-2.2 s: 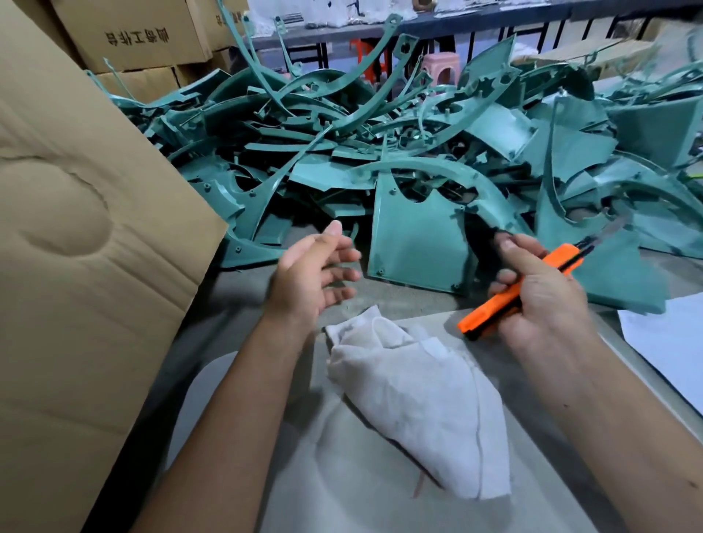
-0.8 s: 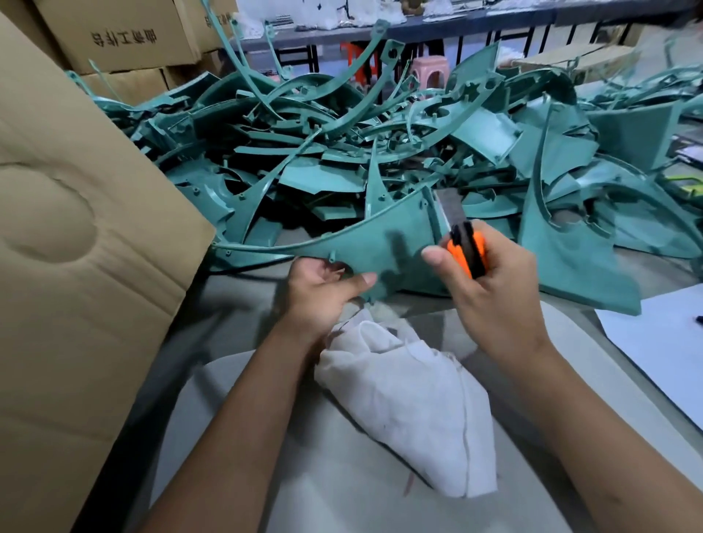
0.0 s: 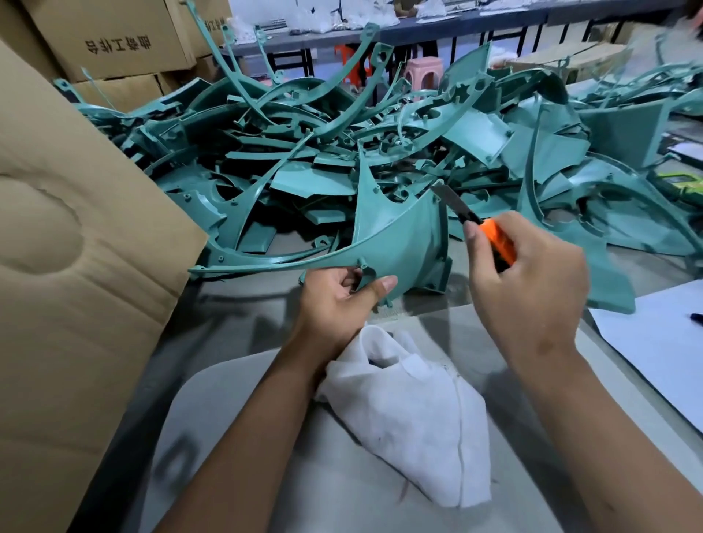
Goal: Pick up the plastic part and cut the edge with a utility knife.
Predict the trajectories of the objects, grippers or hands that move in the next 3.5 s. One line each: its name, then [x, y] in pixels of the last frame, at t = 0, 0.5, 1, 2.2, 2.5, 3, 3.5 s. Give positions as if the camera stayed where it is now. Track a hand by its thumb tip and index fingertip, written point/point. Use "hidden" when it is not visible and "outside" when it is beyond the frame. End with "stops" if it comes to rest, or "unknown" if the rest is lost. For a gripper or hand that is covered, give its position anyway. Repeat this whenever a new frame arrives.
orange utility knife: [494, 236] [523, 232] [483, 231] [449, 254] [431, 276] [423, 294] [411, 327]
curved green plastic part: [398, 244] [393, 263] [366, 254] [355, 247] [341, 238] [343, 242] [327, 216]
left hand: [390, 281]/[382, 288] [375, 288]/[374, 272] [331, 247]/[348, 228] [307, 213]/[320, 234] [290, 206]/[307, 223] [296, 207]/[310, 227] [279, 194]/[305, 198]
right hand: [474, 222]/[488, 257] [509, 213]/[522, 258] [463, 226]/[457, 228] [431, 262]/[422, 248] [418, 284]/[407, 274] [416, 307]/[403, 293] [404, 336]/[384, 326]

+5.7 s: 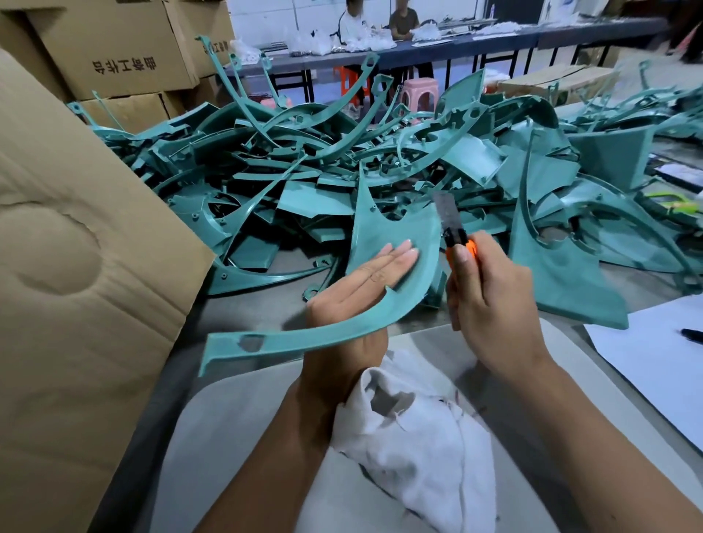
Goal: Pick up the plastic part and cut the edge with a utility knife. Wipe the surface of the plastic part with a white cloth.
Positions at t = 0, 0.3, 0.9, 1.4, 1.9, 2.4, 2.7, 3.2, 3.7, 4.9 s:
orange utility knife: [461, 246] [498, 252] [520, 320] stops
white cloth: [420, 442] [420, 442] [420, 442] [436, 275] [383, 284] [413, 271] [461, 250] [492, 231] [435, 265] [410, 295]
curved green plastic part: hidden [375, 248] [318, 245] [335, 256] [387, 388] [386, 357] [414, 330] [426, 295] [363, 253] [364, 237]
right hand: [459, 241]/[462, 275] [485, 248]/[498, 267] [389, 440]/[337, 371] [454, 255]/[444, 254] [402, 277]/[367, 292] [405, 274]/[416, 292] [442, 250]/[465, 265] [476, 233]/[500, 245] [418, 267]/[441, 277] [393, 290]/[399, 314]

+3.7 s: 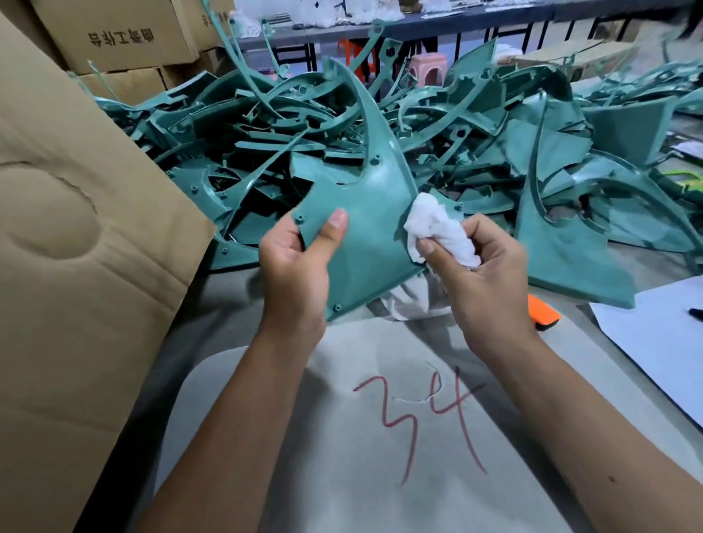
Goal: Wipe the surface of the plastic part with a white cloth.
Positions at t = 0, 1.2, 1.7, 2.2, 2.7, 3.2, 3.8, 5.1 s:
white cloth: [437, 236] [410, 268] [492, 206] [422, 278] [492, 239] [472, 315] [431, 272] [412, 258]
curved green plastic part: [362, 225] [364, 208] [412, 225] [364, 165] [431, 219] [408, 294] [349, 258] [335, 258]
left hand: [337, 219]/[342, 204] [340, 230]/[332, 208] [399, 245]/[400, 228] [350, 202]/[342, 183] [438, 307]/[447, 268] [398, 262]/[400, 262] [320, 250]/[344, 248] [315, 257]/[334, 258]
right hand: [420, 241]/[443, 252] [394, 265]/[399, 289] [474, 210]/[478, 239] [439, 236]/[422, 249] [474, 221]/[455, 225] [432, 246]/[438, 274] [432, 228]/[410, 261] [417, 236]/[418, 279]

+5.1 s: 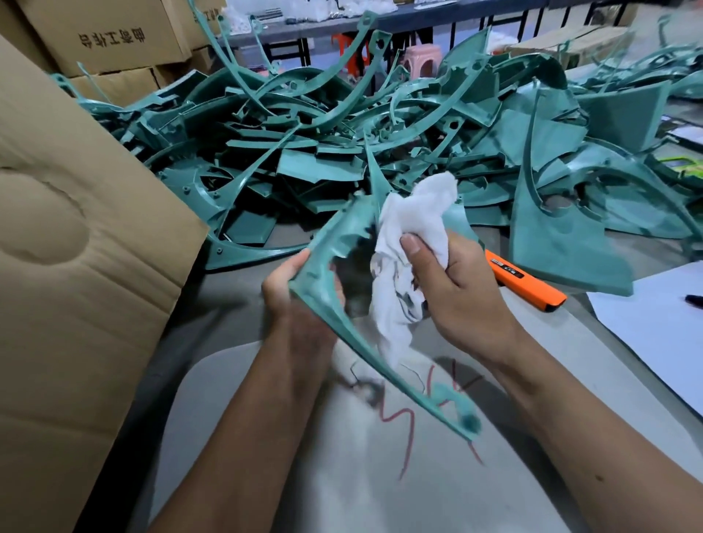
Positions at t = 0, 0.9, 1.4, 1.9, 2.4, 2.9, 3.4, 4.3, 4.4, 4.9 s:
white cloth: [406, 253] [392, 267] [383, 276] [395, 254] [406, 340] [424, 255] [465, 228] [496, 231] [450, 274] [406, 366]
curved green plastic part: [332, 255] [353, 257] [346, 240] [352, 244] [313, 242] [252, 231] [275, 216] [287, 211] [292, 214] [331, 222]
left hand: [312, 254]/[330, 255] [340, 244]/[362, 245] [324, 240]/[350, 245] [337, 257]/[342, 255] [294, 251]/[315, 246] [247, 245]/[259, 234] [266, 239]/[264, 228] [312, 250]/[292, 211] [323, 249]/[300, 213] [361, 256]/[327, 226]
right hand: [412, 231]/[414, 274] [378, 256]/[381, 291] [366, 276]/[369, 293] [376, 241]/[360, 261] [387, 348]/[383, 345] [396, 257]/[400, 265] [464, 197]/[451, 206] [495, 205]/[501, 206] [415, 244]/[424, 243] [404, 236]/[404, 255]

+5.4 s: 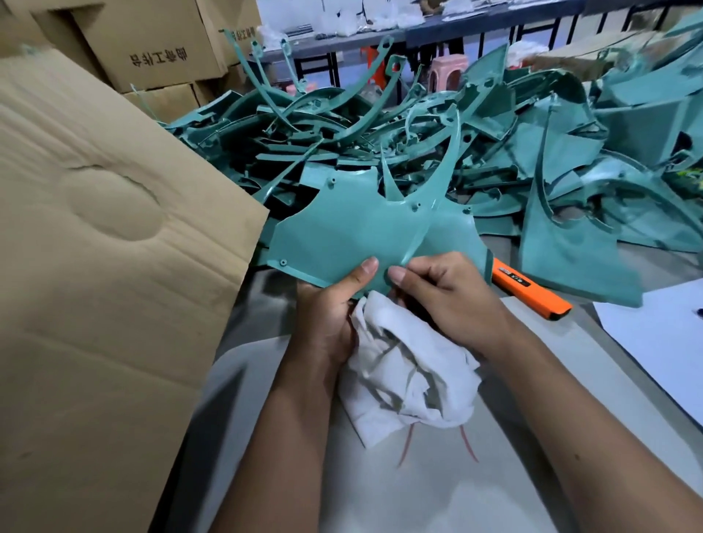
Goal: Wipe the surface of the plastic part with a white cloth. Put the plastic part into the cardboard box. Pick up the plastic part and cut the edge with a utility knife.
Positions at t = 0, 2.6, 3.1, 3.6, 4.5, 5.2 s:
orange utility knife: [525, 288] [525, 288] [525, 288] [484, 259] [394, 236] [439, 210]
curved green plastic part: [453, 233] [453, 233] [421, 231] [406, 219] [350, 263] [342, 268]
left hand: [376, 264]/[349, 239] [220, 201]/[210, 190] [388, 254]/[377, 249] [375, 231]/[370, 218] [347, 261]/[359, 258] unknown
right hand: [391, 268]/[402, 305] [233, 162]/[224, 182] [422, 242]/[471, 198] [484, 265]/[497, 256] [401, 238]/[401, 243] [451, 213]/[451, 227]

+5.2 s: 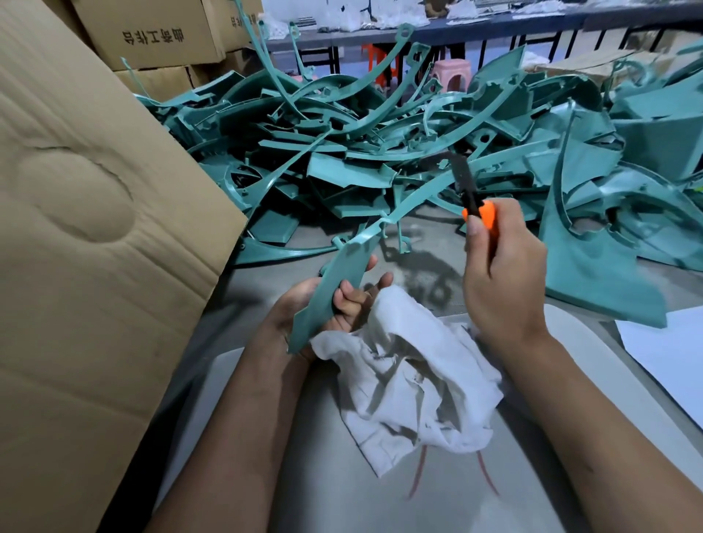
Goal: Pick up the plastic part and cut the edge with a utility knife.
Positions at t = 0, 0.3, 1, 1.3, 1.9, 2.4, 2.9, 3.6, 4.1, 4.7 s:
orange utility knife: [480, 211] [463, 229] [459, 246] [475, 232] [443, 240] [511, 225] [437, 253] [444, 249] [449, 244] [436, 259]
curved green plastic part: [351, 270] [347, 272] [391, 295] [362, 239] [346, 230] [329, 229] [351, 240] [352, 234] [372, 225] [382, 225]
right hand: [474, 216]/[472, 231] [451, 226]/[459, 245] [459, 246]/[468, 258] [473, 232]/[476, 239] [444, 243]/[443, 236] [503, 220]/[509, 212] [434, 258]/[430, 241] [443, 253]/[438, 237] [444, 245]/[438, 231] [437, 249]/[419, 255]

